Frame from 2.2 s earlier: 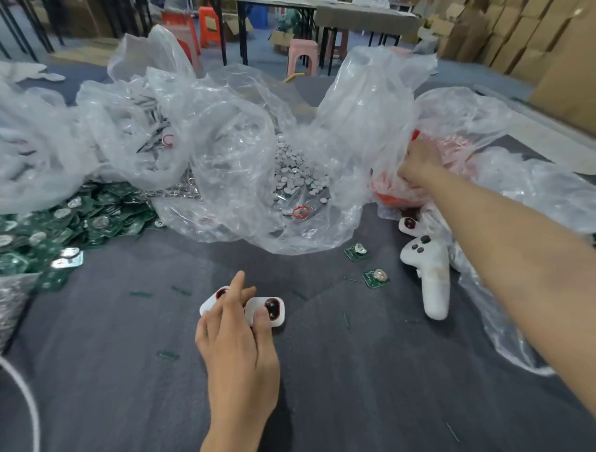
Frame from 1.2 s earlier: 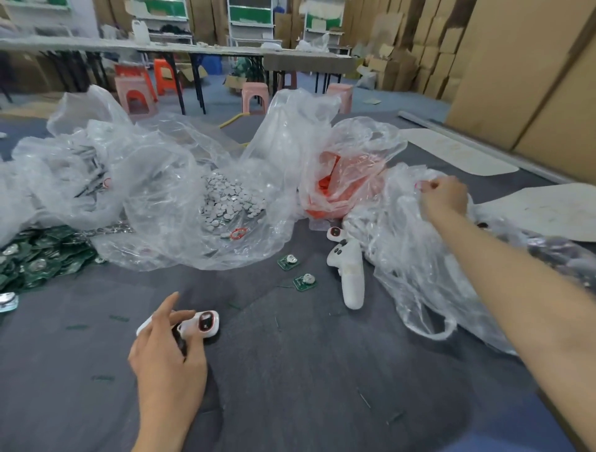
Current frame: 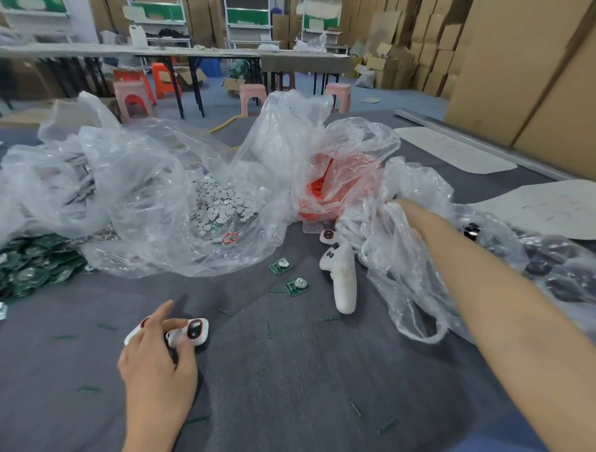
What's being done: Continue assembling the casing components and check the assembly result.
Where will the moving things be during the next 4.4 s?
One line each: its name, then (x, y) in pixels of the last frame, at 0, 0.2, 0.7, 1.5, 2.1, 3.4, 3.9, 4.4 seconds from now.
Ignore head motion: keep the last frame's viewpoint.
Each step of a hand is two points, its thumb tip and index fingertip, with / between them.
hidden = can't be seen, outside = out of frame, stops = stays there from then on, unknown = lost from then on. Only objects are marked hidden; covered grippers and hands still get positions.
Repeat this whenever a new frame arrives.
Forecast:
white casing shell: hidden hidden (236, 314) (248, 323) (252, 328) (246, 336) stops
red oval trim ring: hidden hidden (242, 318) (281, 322) (289, 308) (251, 323) stops
left hand: (182, 336)/(174, 303) (184, 337)/(177, 305) (199, 351)/(196, 307) (226, 348)/(230, 330) (248, 335)/(242, 326) (260, 344)/(240, 312) (262, 341)/(243, 316) (262, 341)/(247, 320)
right hand: (378, 214)/(377, 217) (404, 191)/(401, 190) (243, 317)/(225, 311) (283, 316)/(272, 321) (296, 315)/(273, 303) (249, 329)/(245, 315) stops

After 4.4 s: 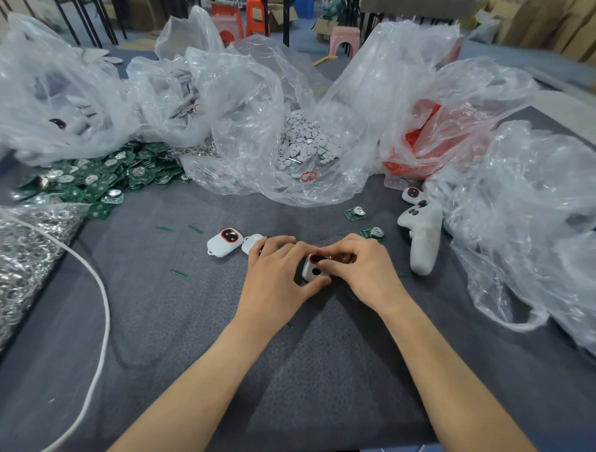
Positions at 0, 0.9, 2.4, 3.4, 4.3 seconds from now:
white casing shell: (313, 268) (314, 270) (322, 275) (324, 271) (284, 249)
red oval trim ring: (319, 257) (320, 259) (323, 265) (323, 264) (288, 243)
left hand: (328, 276)/(317, 253) (324, 280)/(309, 266) (333, 284)/(321, 273) (328, 295)/(323, 280) (287, 246)/(293, 235)
right hand: (315, 264)/(314, 250) (323, 259)/(318, 250) (442, 198)/(436, 208) (562, 239)/(567, 236) (364, 201)/(363, 189)

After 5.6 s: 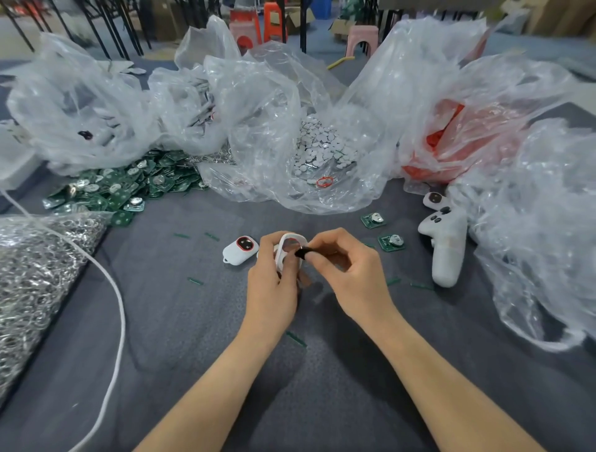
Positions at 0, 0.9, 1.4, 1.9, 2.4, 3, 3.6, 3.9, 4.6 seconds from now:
white casing shell: (290, 253) (300, 267) (311, 272) (310, 273) (312, 268) (312, 267) (312, 267) (311, 269) (315, 272)
black oval insert: (302, 253) (307, 259) (312, 268) (316, 269) (315, 261) (313, 260) (311, 258) (311, 260) (315, 263)
left hand: (290, 250)/(300, 242) (311, 261)/(320, 246) (297, 245)/(331, 247) (312, 258)/(331, 260) (308, 256)/(325, 250) (305, 258)/(320, 255) (305, 264)/(318, 258) (304, 261)/(313, 263) (303, 266)/(325, 250)
right hand: (308, 254)/(307, 246) (313, 262)/(314, 241) (310, 270)/(302, 251) (313, 268)/(307, 247) (314, 262)/(316, 241) (314, 262)/(314, 248) (316, 263)/(313, 257) (317, 265)/(314, 260) (332, 151)/(317, 149)

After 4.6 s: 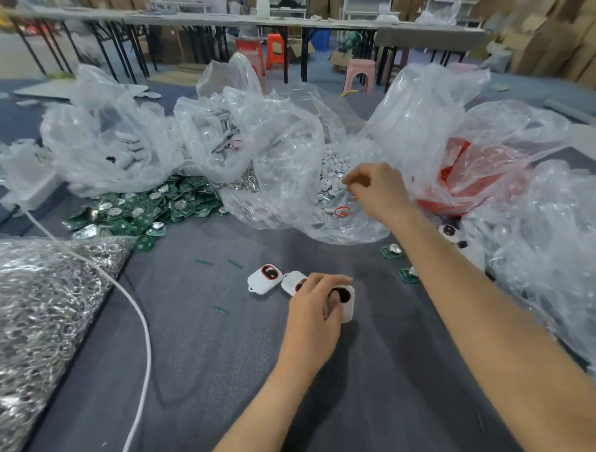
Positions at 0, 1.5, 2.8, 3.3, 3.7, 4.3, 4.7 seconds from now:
white casing shell: (342, 303) (357, 318) stops
black oval insert: (342, 294) (348, 319) hidden (348, 314) (348, 313) (347, 313) (343, 313)
small white round button: hidden (370, 297) (359, 312) hidden hidden hidden hidden
left hand: (330, 297)/(352, 281) (351, 295)/(359, 276) (344, 309)/(359, 296) (336, 309)/(357, 292) (336, 309)/(356, 290) (333, 311)/(357, 293) (348, 317)/(361, 301)
right hand: (355, 185)/(340, 182) (366, 297)/(371, 294) (358, 319)/(357, 314) (359, 311)/(353, 307) (358, 315)/(353, 311) (357, 314)/(357, 299) (359, 306)/(353, 292)

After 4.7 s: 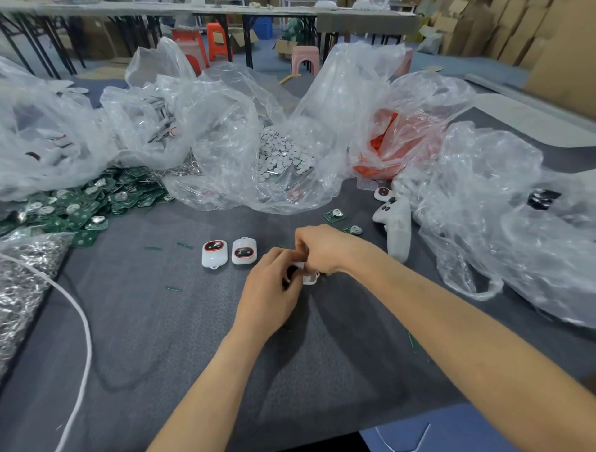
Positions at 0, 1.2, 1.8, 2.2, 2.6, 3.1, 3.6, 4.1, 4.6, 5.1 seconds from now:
translucent silicone pad: (367, 184) (367, 184) (365, 185) (363, 185) (362, 186) (298, 239) (308, 256) (300, 259) (300, 268) (300, 269)
left hand: (296, 275)/(307, 260) (311, 279)/(305, 249) (322, 280)/(304, 239) (315, 268)/(302, 243) (290, 255)/(294, 244) (292, 256)/(298, 244) (286, 262)/(300, 251) (280, 257)/(290, 248) (269, 281)/(288, 242) (272, 284)/(294, 247)
right hand: (307, 265)/(301, 254) (305, 262)/(309, 257) (370, 185)/(369, 187) (368, 180)/(365, 181) (364, 182)/(363, 177) (309, 247)/(309, 246) (310, 250)/(307, 246) (306, 254)/(306, 251) (304, 260)/(303, 259) (302, 261)/(301, 259)

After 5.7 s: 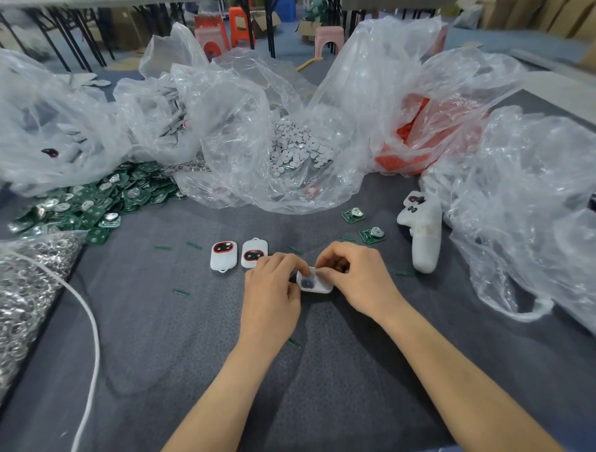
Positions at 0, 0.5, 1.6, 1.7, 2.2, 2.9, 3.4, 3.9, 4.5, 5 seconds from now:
green circuit board with coin cell: (372, 235) (372, 235) (346, 250) (344, 251) (347, 252) (319, 257) (327, 256) (321, 268) (317, 278) (317, 278)
left hand: (282, 291)/(305, 277) (286, 293)/(305, 284) (269, 276)/(290, 259) (268, 275)/(289, 259) (273, 275)/(292, 260) (313, 284)/(306, 246) (303, 275)/(291, 242) (331, 295)/(305, 239) stops
right hand: (318, 270)/(316, 268) (323, 265)/(322, 260) (338, 252)/(337, 233) (342, 253)/(331, 236) (343, 256)/(335, 241) (325, 257)/(322, 246) (333, 252)/(327, 241) (330, 257)/(327, 256) (323, 263)/(322, 264) (321, 262)/(321, 263)

